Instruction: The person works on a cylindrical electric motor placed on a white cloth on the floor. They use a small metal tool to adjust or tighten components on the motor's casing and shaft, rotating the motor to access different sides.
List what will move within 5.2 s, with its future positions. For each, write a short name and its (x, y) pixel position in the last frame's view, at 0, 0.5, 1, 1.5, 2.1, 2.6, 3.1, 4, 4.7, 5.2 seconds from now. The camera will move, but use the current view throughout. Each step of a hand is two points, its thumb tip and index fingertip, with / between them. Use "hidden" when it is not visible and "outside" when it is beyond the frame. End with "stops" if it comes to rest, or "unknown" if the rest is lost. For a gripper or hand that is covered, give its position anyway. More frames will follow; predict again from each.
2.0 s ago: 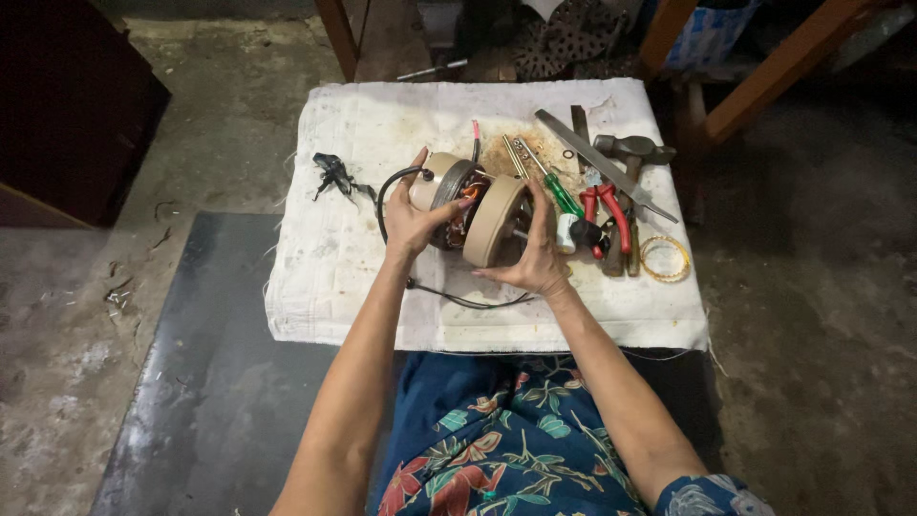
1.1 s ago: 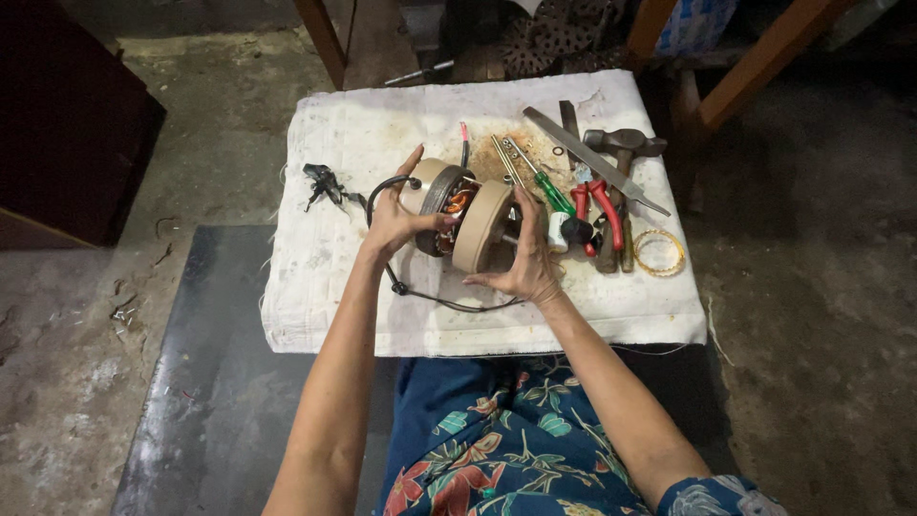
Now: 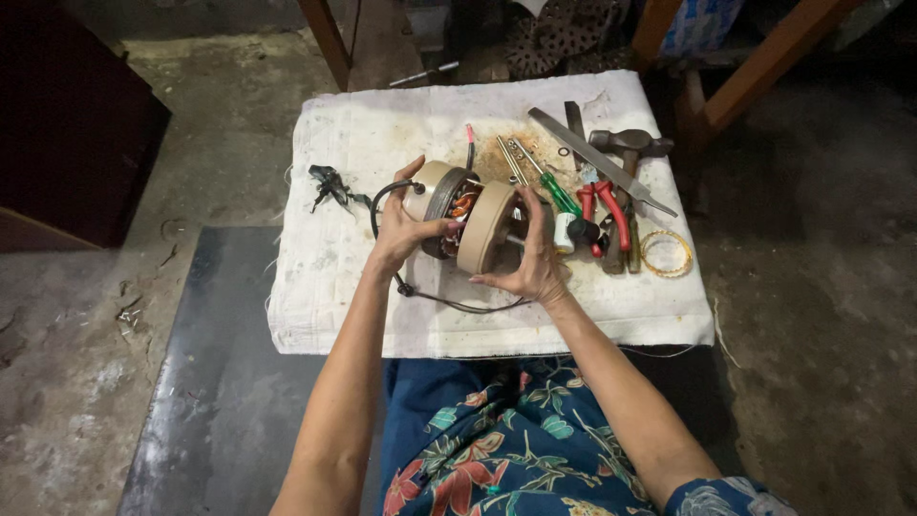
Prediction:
left hand: (457, 231)/(424, 160) (448, 240)/(400, 213) (446, 153)/(418, 162) (417, 158)/(410, 171) (410, 164)/(404, 165) (420, 158)/(406, 156) (422, 158)/(410, 170) stops
right hand: (472, 284)/(528, 188) (468, 288)/(523, 189) (471, 287)/(525, 189) (473, 281)/(523, 189) (474, 277)/(527, 187) (475, 279)/(529, 187) (474, 280)/(524, 188) (471, 282)/(522, 182) (472, 262)/(523, 177) (473, 259)/(512, 182)

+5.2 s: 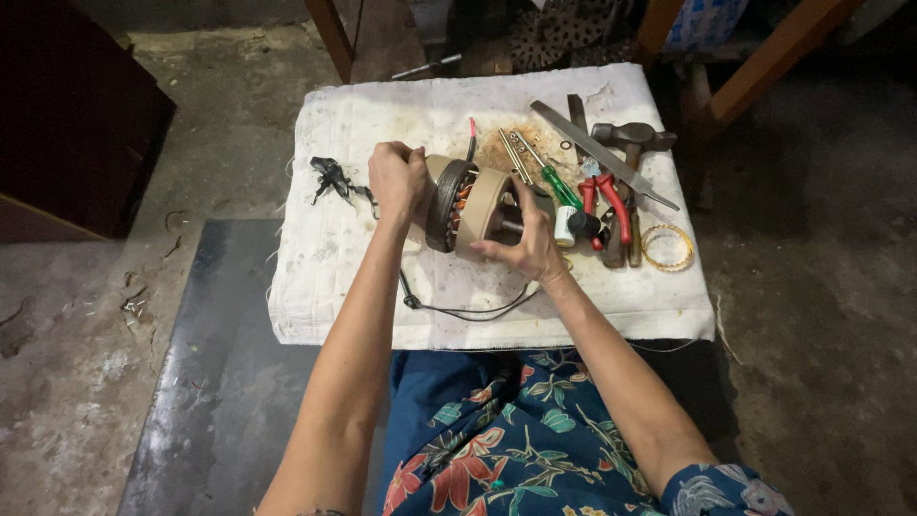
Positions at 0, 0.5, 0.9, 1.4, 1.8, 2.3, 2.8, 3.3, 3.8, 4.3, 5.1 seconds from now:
left hand: (421, 148)/(414, 158) (421, 146)/(414, 158) (420, 148)/(415, 158) (421, 148)/(414, 159) (422, 150)/(414, 159) (424, 152)/(415, 161) (422, 151)/(415, 160) (420, 152)/(415, 160) (424, 150)/(417, 159) (462, 172)/(423, 166) (487, 227)/(418, 157)
right hand: (474, 250)/(514, 173) (470, 260)/(512, 170) (469, 259)/(510, 168) (469, 262)/(510, 167) (468, 267)/(512, 168) (469, 261)/(509, 169) (463, 269)/(506, 169) (461, 266)/(506, 168) (460, 263)/(501, 171) (465, 253)/(505, 166) (510, 234)/(520, 185)

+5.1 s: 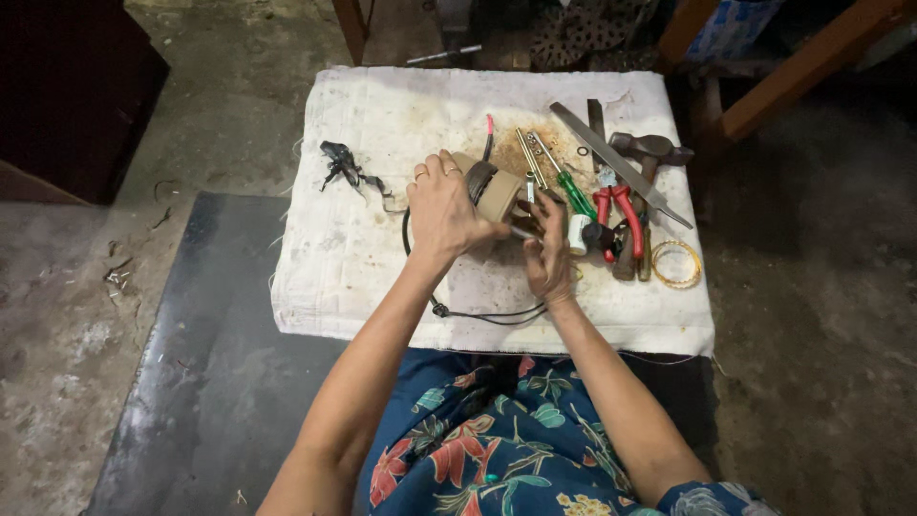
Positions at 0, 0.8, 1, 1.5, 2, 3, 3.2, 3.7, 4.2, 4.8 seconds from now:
left hand: (505, 232)/(440, 154) (497, 259)/(424, 212) (492, 255)/(406, 219) (477, 249)/(412, 185) (431, 204)/(416, 169) (433, 191)/(419, 167) (428, 194)/(419, 165) (436, 201)/(418, 172) (424, 207)/(413, 171) (429, 206)/(419, 174)
right hand: (530, 242)/(541, 191) (530, 224)/(540, 191) (530, 224)/(536, 191) (534, 136)/(486, 127) (541, 158)/(498, 144) (540, 161)/(499, 148) (550, 168)/(501, 150) (550, 169)/(503, 157) stops

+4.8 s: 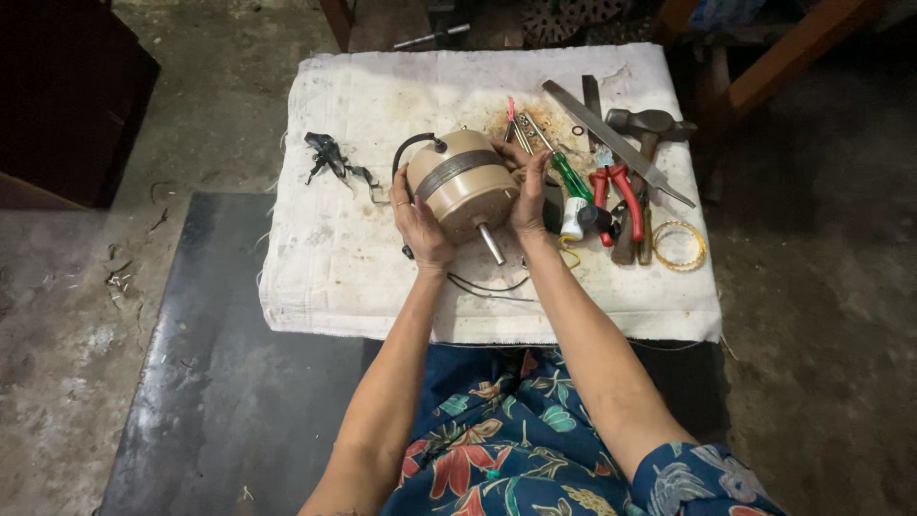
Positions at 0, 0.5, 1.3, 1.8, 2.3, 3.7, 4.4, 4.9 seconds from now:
right hand: (548, 154)/(495, 143) (547, 170)/(512, 154) (552, 172)/(506, 163) (550, 176)/(509, 168) (548, 179)/(510, 171) (537, 175)/(507, 168) (531, 176)/(512, 169) (539, 158)/(511, 146)

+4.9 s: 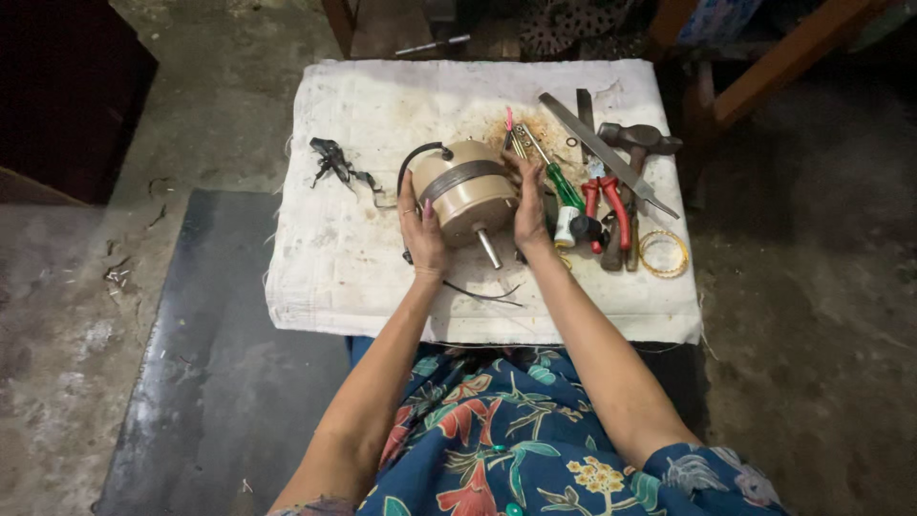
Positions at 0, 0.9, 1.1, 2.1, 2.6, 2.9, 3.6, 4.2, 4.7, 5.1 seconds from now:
beige cylindrical electric motor: (464, 189) (466, 189) (464, 189) (465, 200) (469, 209) (469, 207) (459, 211) (457, 213) (467, 209) (465, 203)
left hand: (428, 201)/(405, 172) (480, 225)/(418, 164) (477, 227)/(414, 164) (475, 238)/(410, 171) (468, 219)/(463, 140) (464, 206)/(455, 147) (456, 231)/(432, 158) (458, 236)/(428, 167) (479, 211)/(439, 162) (467, 215)/(435, 156)
right hand: (537, 169)/(509, 157) (542, 153)/(490, 148) (541, 152)/(492, 145) (520, 150)/(473, 145) (548, 172)/(516, 166) (519, 240)/(520, 202) (512, 250)/(527, 230) (501, 258)/(512, 248) (494, 270)/(505, 253) (503, 230)/(507, 193)

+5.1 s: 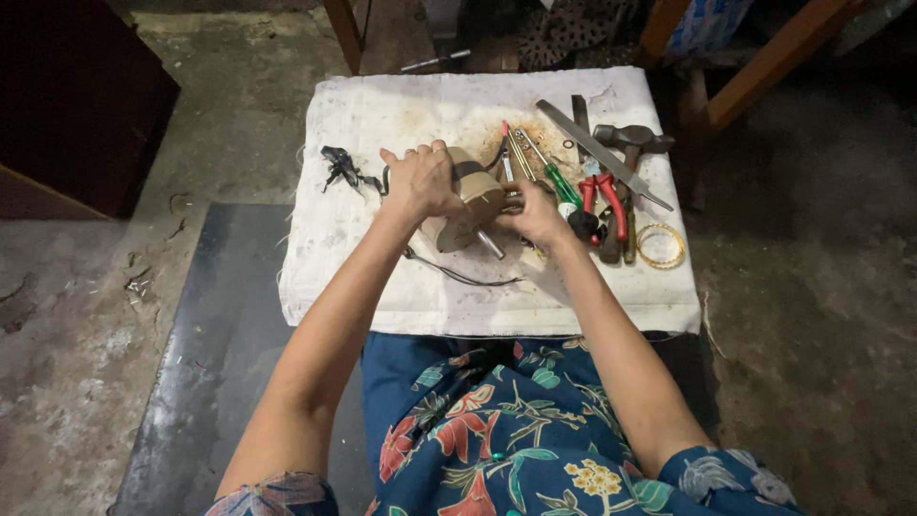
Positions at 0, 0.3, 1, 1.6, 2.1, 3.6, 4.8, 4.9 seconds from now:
long thin metal bolt: hidden hidden hidden hidden hidden (533, 182) (502, 90) (480, 101)
left hand: (463, 208)/(432, 153) (440, 208)/(425, 152) (440, 229)/(428, 152) (445, 212)/(438, 128) (461, 209)/(453, 138) stops
right hand: (498, 224)/(502, 190) (485, 231)/(474, 181) (488, 218)/(499, 150) (486, 218)/(498, 155) (549, 163)/(546, 145) (534, 189)/(531, 182) (507, 52)/(501, 66) (491, 55)/(490, 61)

